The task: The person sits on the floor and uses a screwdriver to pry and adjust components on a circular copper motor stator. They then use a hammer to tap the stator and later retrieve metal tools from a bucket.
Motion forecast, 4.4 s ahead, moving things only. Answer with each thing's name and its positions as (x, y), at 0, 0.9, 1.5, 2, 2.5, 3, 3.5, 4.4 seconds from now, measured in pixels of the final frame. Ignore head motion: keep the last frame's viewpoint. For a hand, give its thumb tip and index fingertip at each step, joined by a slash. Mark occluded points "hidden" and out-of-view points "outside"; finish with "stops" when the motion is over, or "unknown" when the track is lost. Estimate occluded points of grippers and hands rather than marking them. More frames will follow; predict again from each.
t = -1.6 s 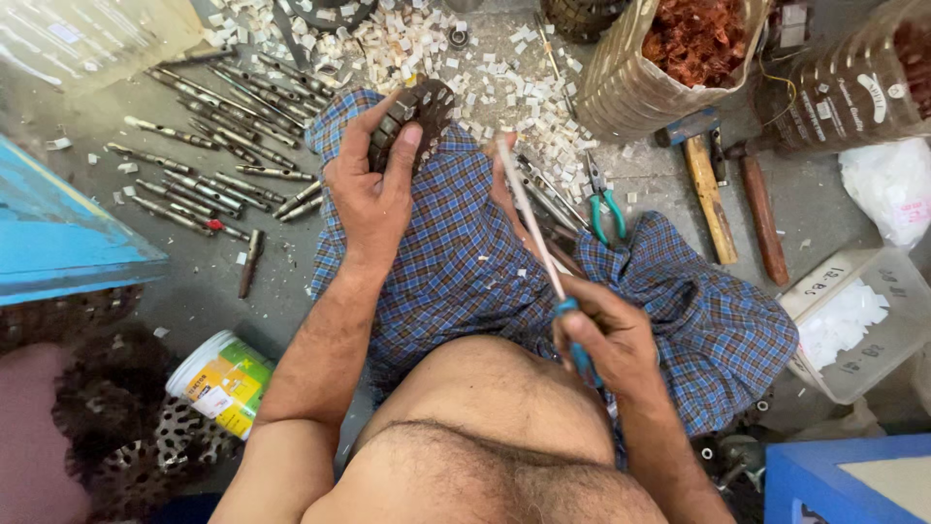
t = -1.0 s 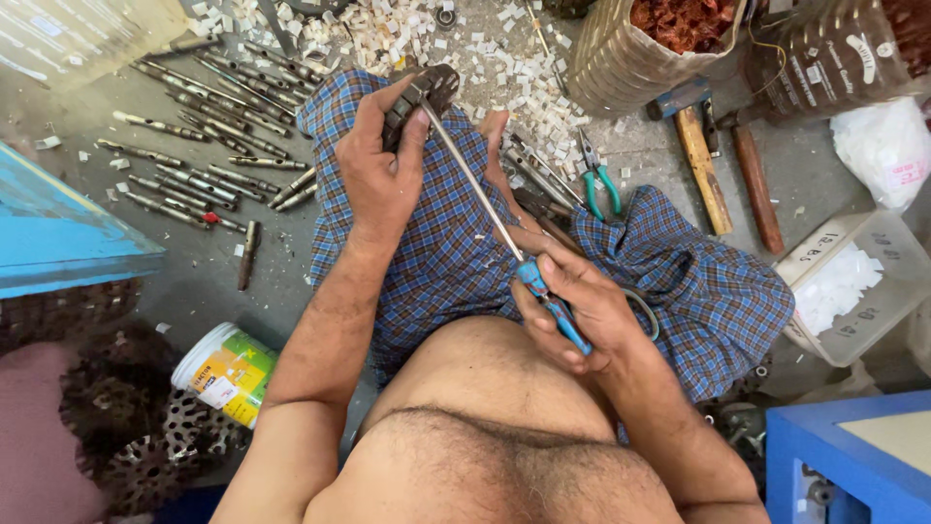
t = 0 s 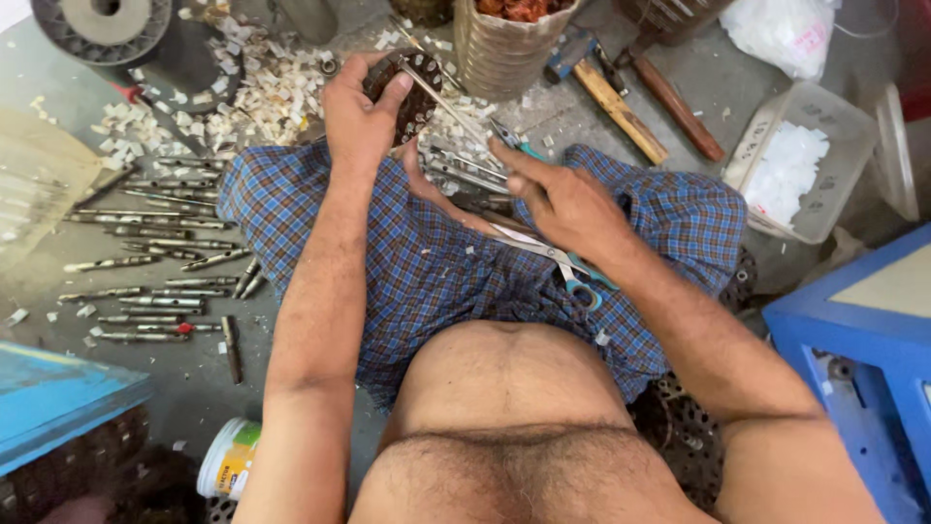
dark round slotted motor stator: (407, 95) (433, 157) (435, 157) (438, 158) (436, 150) (438, 131) (435, 119) (449, 107)
long screwdriver with blue handle: (492, 146) (516, 172) (521, 165) (518, 182) (508, 186) (506, 111) (472, 68) (486, 75)
left hand: (407, 82)/(393, 62) (444, 135)/(425, 121) (450, 135)/(430, 121) (453, 139)/(437, 123) (448, 130)/(430, 111) (446, 117)/(431, 98) (439, 127)/(427, 110) (446, 120)/(436, 106)
right hand: (504, 180)/(486, 137) (523, 189)/(512, 163) (547, 188)/(527, 167) (520, 198)/(508, 168) (523, 209)/(512, 184) (488, 173)/(497, 161) (446, 112)/(463, 92) (456, 120)/(473, 102)

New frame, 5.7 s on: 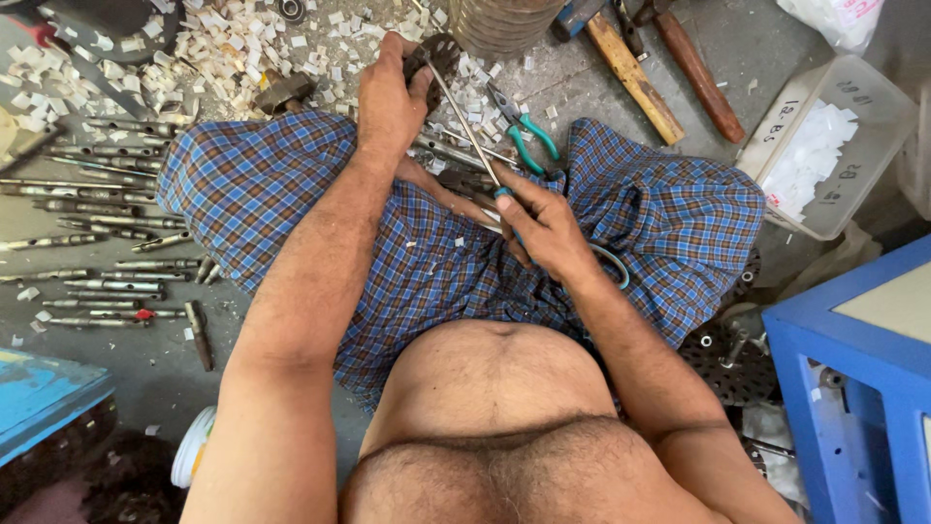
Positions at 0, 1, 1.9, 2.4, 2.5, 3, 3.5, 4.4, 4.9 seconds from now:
long screwdriver with blue handle: (483, 157) (482, 141) (493, 76) (450, 23) (443, 23) (460, 22) (495, 146) (485, 157) (457, 149)
left hand: (429, 70)/(412, 54) (422, 66)/(391, 38) (431, 69)/(413, 48) (431, 71)/(415, 56) (428, 70)/(416, 56) (428, 78)/(423, 48) (436, 71)/(420, 48) (425, 74)/(414, 49) (421, 72)/(397, 44)
right hand: (498, 201)/(491, 165) (493, 183)/(489, 129) (488, 141)/(500, 128) (437, 67)/(455, 45) (437, 66)/(453, 44) (446, 70)/(461, 41) (510, 197)/(512, 163) (501, 184)/(488, 153) (463, 186)/(470, 146)

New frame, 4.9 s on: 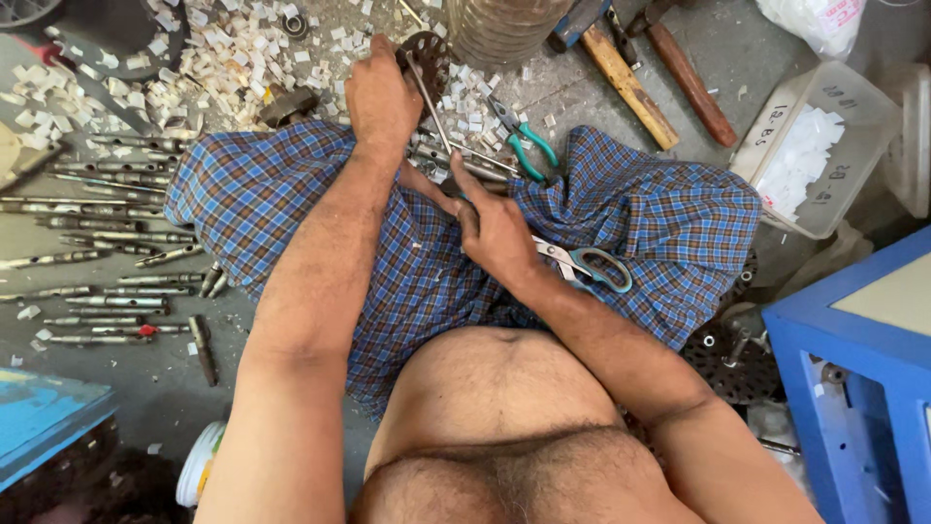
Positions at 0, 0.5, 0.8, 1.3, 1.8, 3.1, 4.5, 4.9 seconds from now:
long screwdriver with blue handle: (447, 147) (457, 152) (440, 141) (503, 105) (490, 93) (481, 96) (447, 117) (481, 98)
left hand: (409, 72)/(385, 45) (409, 73)/(384, 49) (397, 63)/(375, 48) (419, 65)/(402, 45) (433, 58)/(396, 36) (417, 52)/(378, 29) (410, 41)/(371, 21) (418, 49)/(375, 4)
right hand: (454, 183)/(460, 143) (462, 183)/(457, 141) (451, 204)/(451, 139) (529, 142)/(511, 106) (537, 135)/(499, 95) (494, 129)/(478, 92) (458, 161)/(452, 117) (499, 134)/(491, 97)

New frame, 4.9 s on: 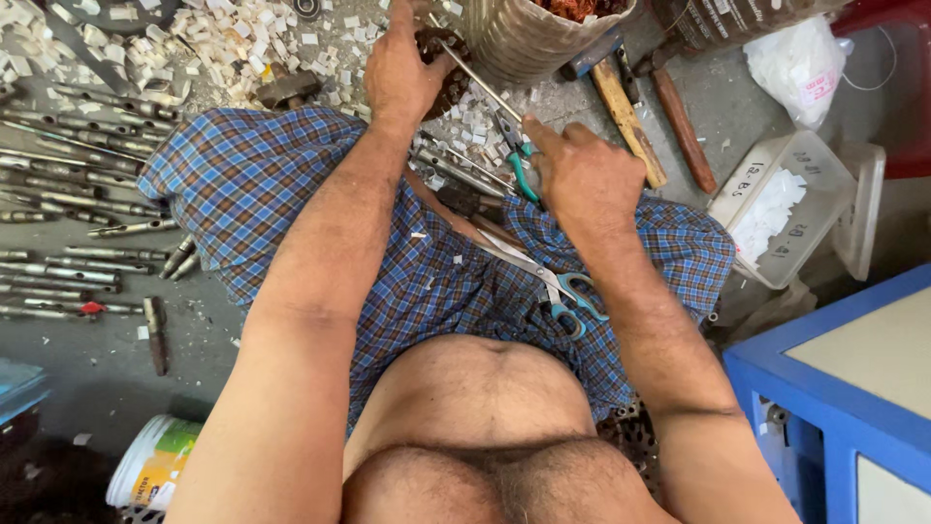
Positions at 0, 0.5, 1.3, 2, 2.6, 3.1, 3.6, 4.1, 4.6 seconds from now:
dark round slotted motor stator: (442, 70) (448, 70) (447, 67) (445, 42) (459, 53) (461, 48) (459, 44) (458, 54) (451, 65)
long screwdriver with blue handle: (519, 119) (521, 71) (537, 91) (548, 105) (518, 138) (512, 149) (489, 144) (485, 141) (503, 128)
left hand: (451, 58)/(418, 6) (459, 54)/(432, 31) (458, 55)/(434, 25) (454, 45)/(437, 20) (457, 48)/(443, 22) (455, 57)/(442, 21) (447, 62)/(430, 19) (446, 59)/(431, 19) (455, 49)/(421, 25)
right hand: (530, 157)/(529, 120) (558, 107)/(537, 65) unknown

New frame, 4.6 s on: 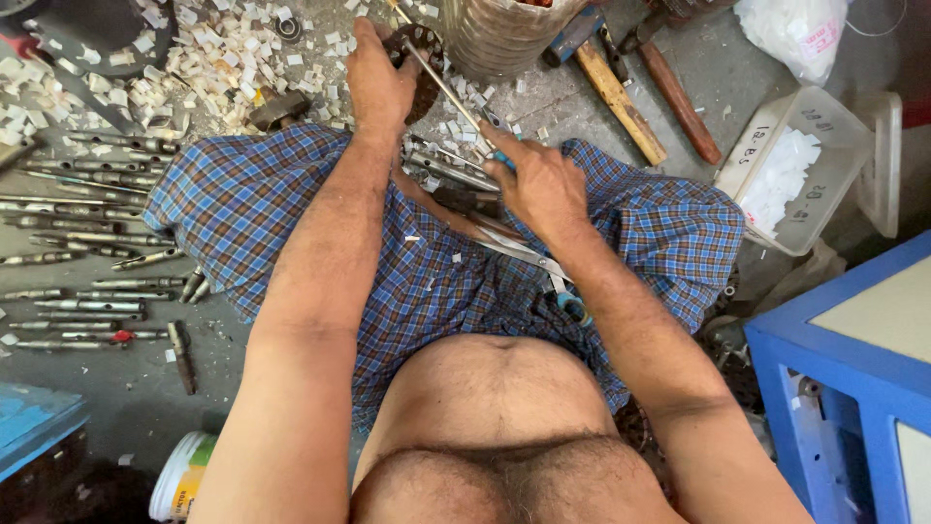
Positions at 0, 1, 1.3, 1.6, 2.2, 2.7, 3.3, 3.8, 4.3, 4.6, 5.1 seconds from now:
dark round slotted motor stator: (419, 68) (425, 83) (437, 80) (442, 76) (441, 70) (445, 74) (446, 72) (444, 66) (435, 61) stops
long screwdriver with blue handle: (473, 124) (501, 112) (508, 136) (498, 77) (467, 42) (489, 130) (495, 137) (514, 136) (489, 146) (487, 150) (454, 153)
left hand: (421, 53)/(384, 35) (436, 68)/(406, 46) (452, 70)/(431, 49) (455, 67)/(435, 48) (443, 84)/(432, 56) (448, 73)/(438, 48) (447, 90)/(441, 52) (445, 74)/(433, 51) (434, 63)/(419, 39) (430, 70)/(418, 40) (429, 67)/(402, 33)
right hand: (486, 171)/(484, 127) (525, 149)/(517, 117) (528, 172)/(526, 154) (496, 148)/(508, 136) (454, 91)/(467, 84) (509, 175)/(512, 139) (519, 183)/(519, 149) (528, 187)/(533, 153) (500, 190)/(500, 157) (505, 176)/(488, 147) (452, 186)/(459, 143)

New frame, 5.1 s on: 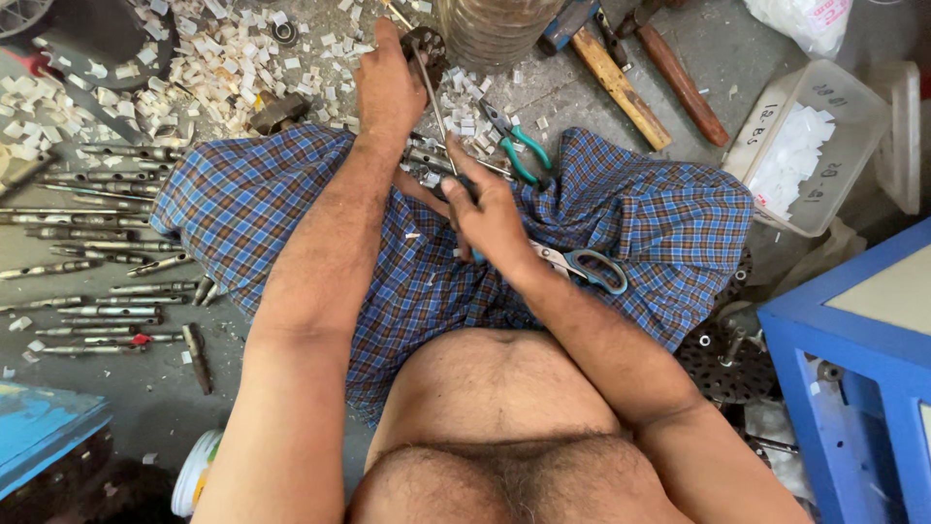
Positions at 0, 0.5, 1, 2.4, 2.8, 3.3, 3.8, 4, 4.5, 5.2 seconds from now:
dark round slotted motor stator: (425, 60) (424, 56) (420, 84) (422, 65) (425, 51) (427, 54) (434, 51) (433, 45) (432, 46) (426, 55)
long screwdriver with blue handle: (445, 146) (481, 129) (507, 101) (428, 20) (466, 53) (489, 143) (478, 145) (485, 141) (460, 147) (457, 146)
left hand: (419, 60)/(391, 26) (420, 47)/(394, 21) (434, 68)/(409, 49) (431, 66)/(423, 38) (426, 57)/(409, 19) (431, 54)/(417, 31) (429, 58)/(418, 30) (427, 58)/(413, 24) (426, 55)/(404, 18) (416, 54)/(384, 7)
right hand: (444, 179)/(450, 135) (485, 165)/(477, 121) (530, 139)/(514, 100) (434, 58)/(452, 54) (471, 119)/(485, 96) (497, 180)/(502, 148) (492, 179)/(489, 143) (510, 158)/(483, 133) (472, 158)/(461, 132) (464, 162)/(461, 131)

